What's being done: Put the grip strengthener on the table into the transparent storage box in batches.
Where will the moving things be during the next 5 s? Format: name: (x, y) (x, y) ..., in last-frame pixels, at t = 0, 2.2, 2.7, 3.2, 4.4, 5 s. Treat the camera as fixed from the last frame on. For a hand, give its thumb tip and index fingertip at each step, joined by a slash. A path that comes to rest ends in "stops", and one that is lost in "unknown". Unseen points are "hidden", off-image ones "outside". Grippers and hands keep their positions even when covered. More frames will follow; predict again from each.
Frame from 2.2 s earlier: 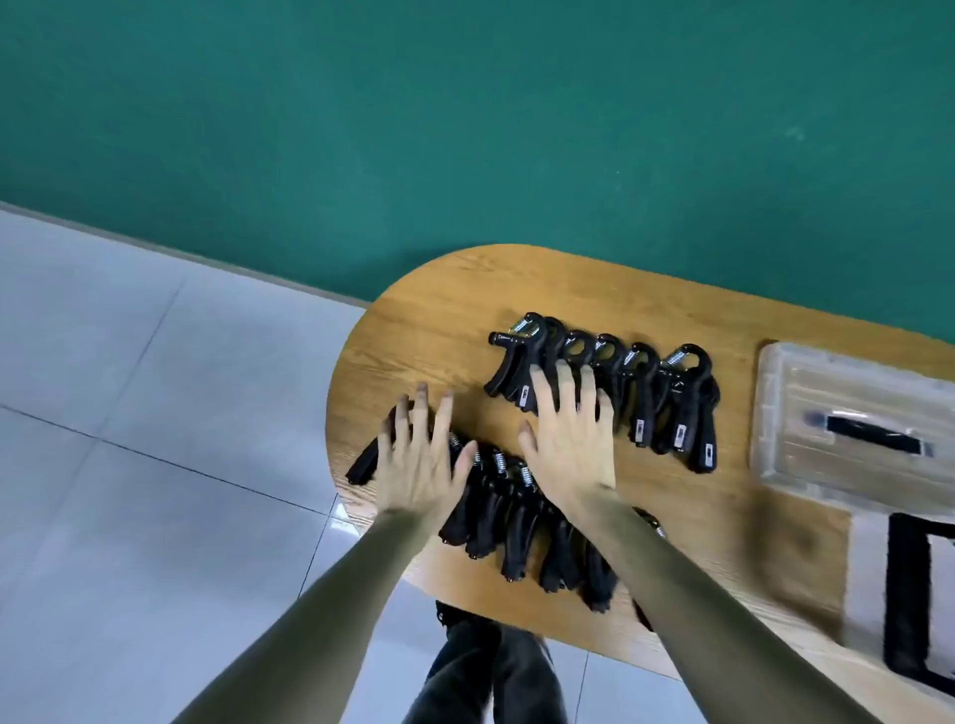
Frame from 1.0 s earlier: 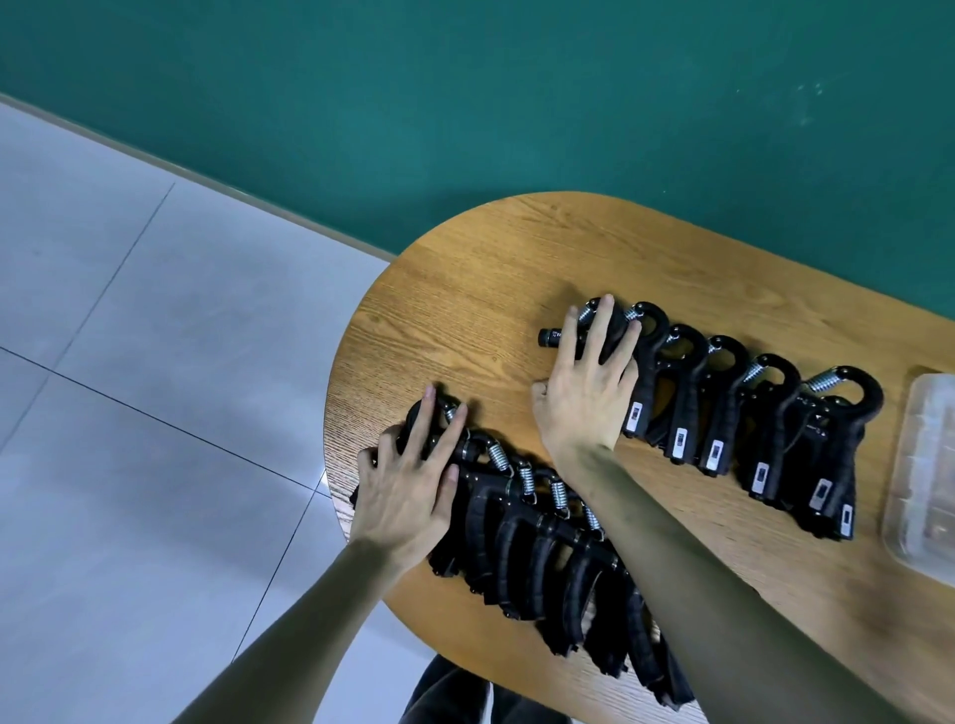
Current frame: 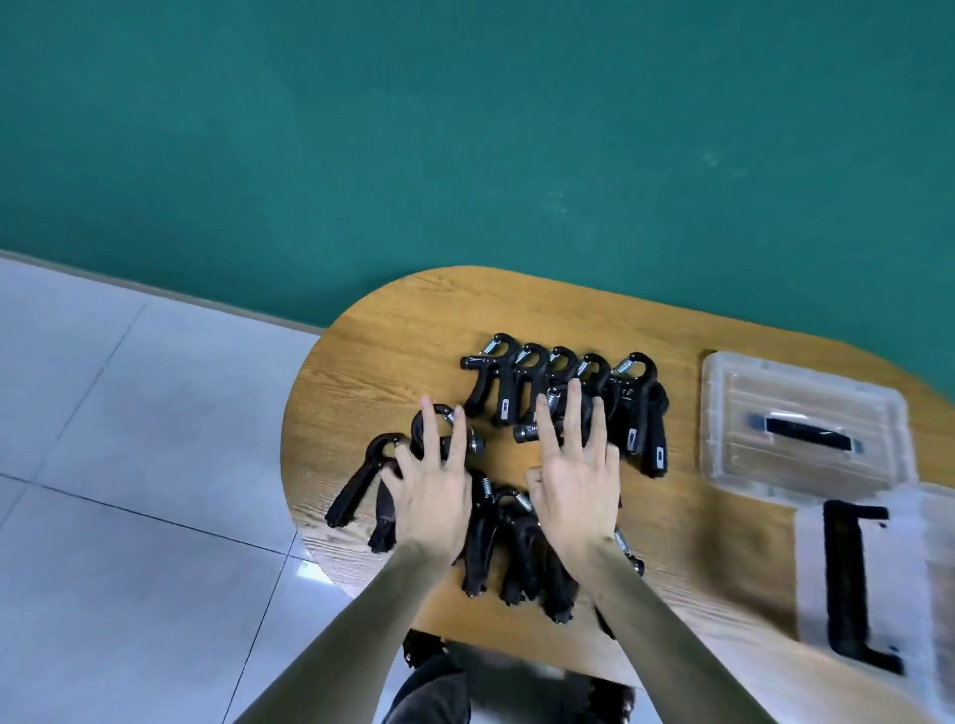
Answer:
black grip strengthener: (564, 437) hidden (948, 609) stops
black grip strengthener: (436, 452) (898, 587) (892, 594) stops
left hand: (459, 467)/(450, 407) (868, 609)/(906, 536) outside (843, 555)/(796, 495) (422, 470)/(393, 442) (401, 478)/(387, 437)

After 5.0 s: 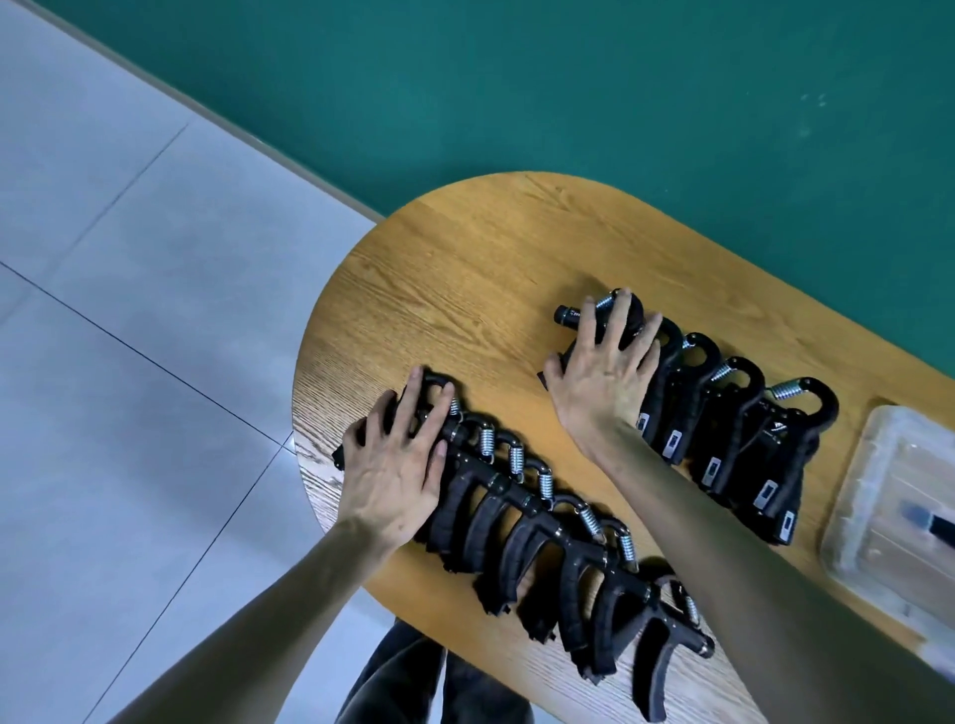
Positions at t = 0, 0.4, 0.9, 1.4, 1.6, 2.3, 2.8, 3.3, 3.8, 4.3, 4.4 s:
black grip strengthener: (603, 334) (580, 347) (598, 390) (750, 503) (910, 608) outside outside outside outside stops
black grip strengthener: (400, 425) (406, 425) (410, 423) (514, 459) (662, 549) outside outside outside outside outside outside
left hand: (442, 441)/(439, 382) (437, 439)/(441, 376) (437, 440)/(433, 377) (548, 485)/(543, 417) (700, 600)/(697, 522) outside outside outside outside outside outside
right hand: (552, 354)/(597, 299) (573, 376)/(570, 307) (589, 423)/(591, 346) (711, 527)/(751, 446) (860, 637)/(919, 549) outside outside outside outside outside outside

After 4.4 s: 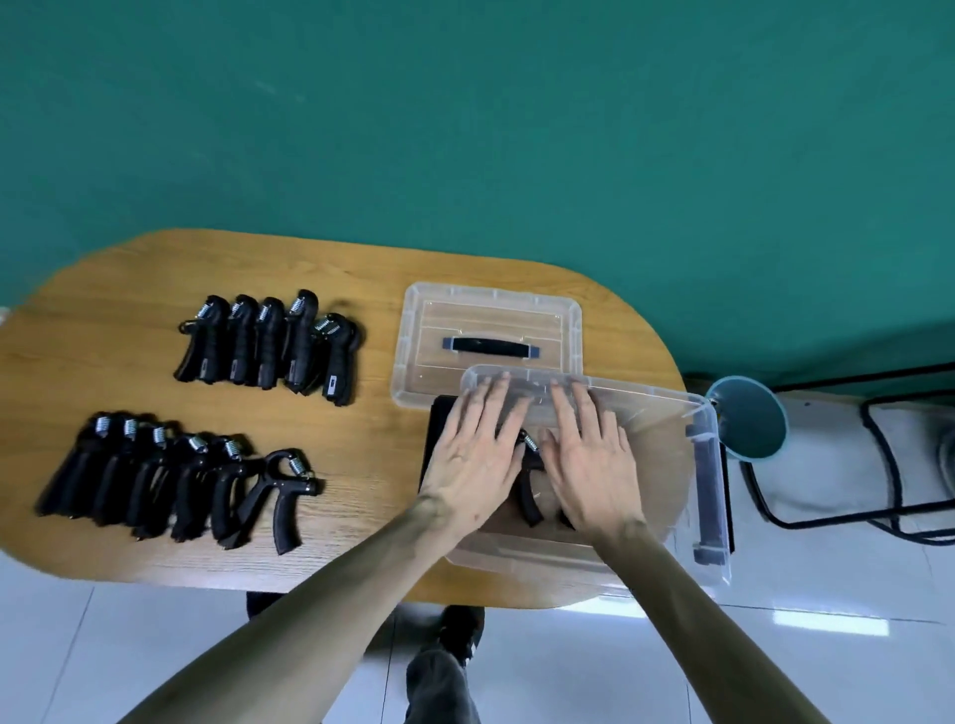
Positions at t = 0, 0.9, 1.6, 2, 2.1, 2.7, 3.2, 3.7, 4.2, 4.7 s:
black grip strengthener: (204, 337) (204, 337) (204, 337) (196, 328) (190, 336) (190, 354) (197, 367) (368, 391) (628, 470) (638, 480)
black grip strengthener: (75, 464) (75, 464) (75, 464) (68, 455) (69, 455) (94, 458) (83, 406) (253, 405) (511, 441) (531, 455)
left hand: (520, 439)/(516, 391) (138, 423)/(128, 378) (107, 432)/(91, 404) (87, 436)/(81, 409) (81, 440)/(80, 413) (103, 472)/(75, 413) (91, 415)/(69, 360) (263, 416)/(256, 360) (520, 463)/(528, 400) (540, 463)/(547, 404)
right hand: (550, 432)/(561, 386) (198, 413)/(206, 364) (174, 361)/(178, 320) (169, 369)/(171, 319) (166, 373)/(166, 321) (188, 386)/(159, 336) (192, 413)/(168, 352) (361, 442)/(350, 361) (603, 526)/(615, 441) (619, 503)/(622, 439)

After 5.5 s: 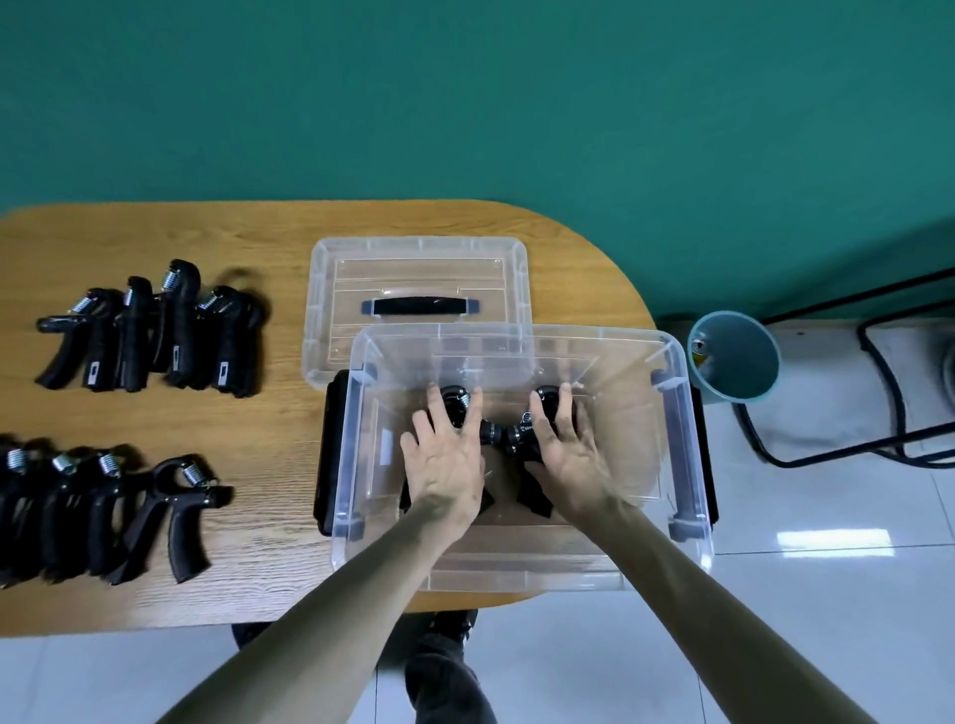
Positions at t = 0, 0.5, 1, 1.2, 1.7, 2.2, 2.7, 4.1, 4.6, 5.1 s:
black grip strengthener: (82, 339) (82, 339) (82, 339) (82, 339) (82, 339) (82, 339) (56, 334) outside outside (481, 471)
black grip strengthener: outside outside outside outside outside outside outside outside outside (302, 451)
left hand: (464, 450)/(474, 381) (466, 450)/(458, 380) (251, 387)/(231, 297) (86, 388)/(58, 299) outside outside outside outside outside (339, 516)/(345, 381)
right hand: (539, 460)/(538, 392) (525, 437)/(536, 387) (329, 393)/(328, 331) (182, 397)/(174, 324) (26, 404)/(11, 343) (19, 383)/(24, 339) (18, 377)/(14, 326) outside outside (447, 538)/(474, 427)

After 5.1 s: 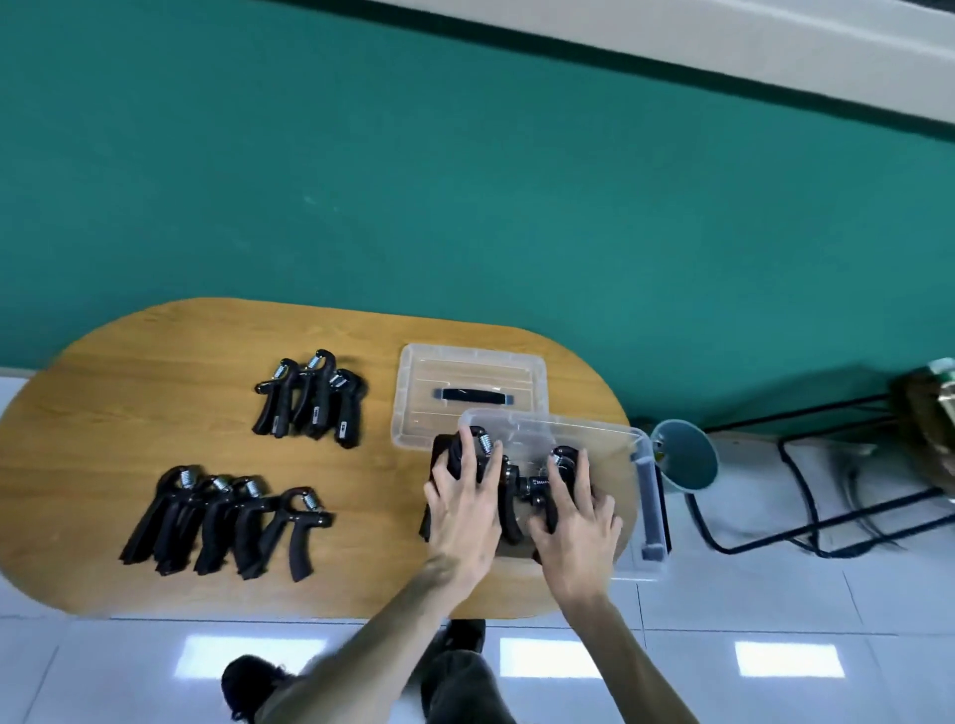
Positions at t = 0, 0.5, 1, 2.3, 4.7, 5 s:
black grip strengthener: (557, 490) (581, 484) (567, 490) stops
black grip strengthener: (472, 470) (512, 477) (508, 481) (497, 488) stops
black grip strengthener: (157, 512) (157, 512) (157, 512) (157, 512) (164, 494) (160, 488)
left hand: (476, 511)/(492, 437) (512, 509)/(527, 452) (494, 515)/(520, 458) (383, 466)/(362, 428) (197, 486)/(174, 459) (195, 489)/(170, 448)
right hand: (530, 530)/(549, 469) (577, 503)/(579, 457) (562, 506)/(559, 462) (418, 476)/(421, 438) unknown

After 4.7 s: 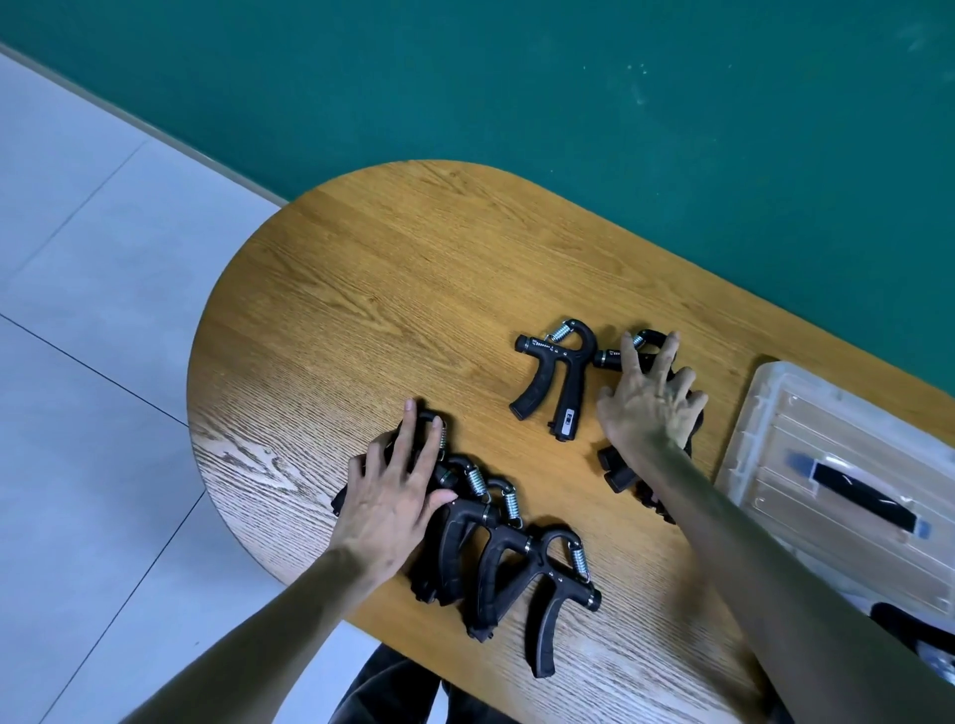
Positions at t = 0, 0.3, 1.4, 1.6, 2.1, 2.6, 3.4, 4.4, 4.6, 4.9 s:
black grip strengthener: hidden (638, 386) (946, 618) outside outside outside outside hidden hidden hidden
black grip strengthener: (401, 463) (406, 464) (736, 548) outside outside outside outside hidden hidden hidden
left hand: (450, 478)/(423, 415) (450, 485)/(436, 412) (747, 571)/(797, 480) outside outside outside outside (511, 492)/(515, 431) (472, 508)/(462, 447) (474, 533)/(463, 460)

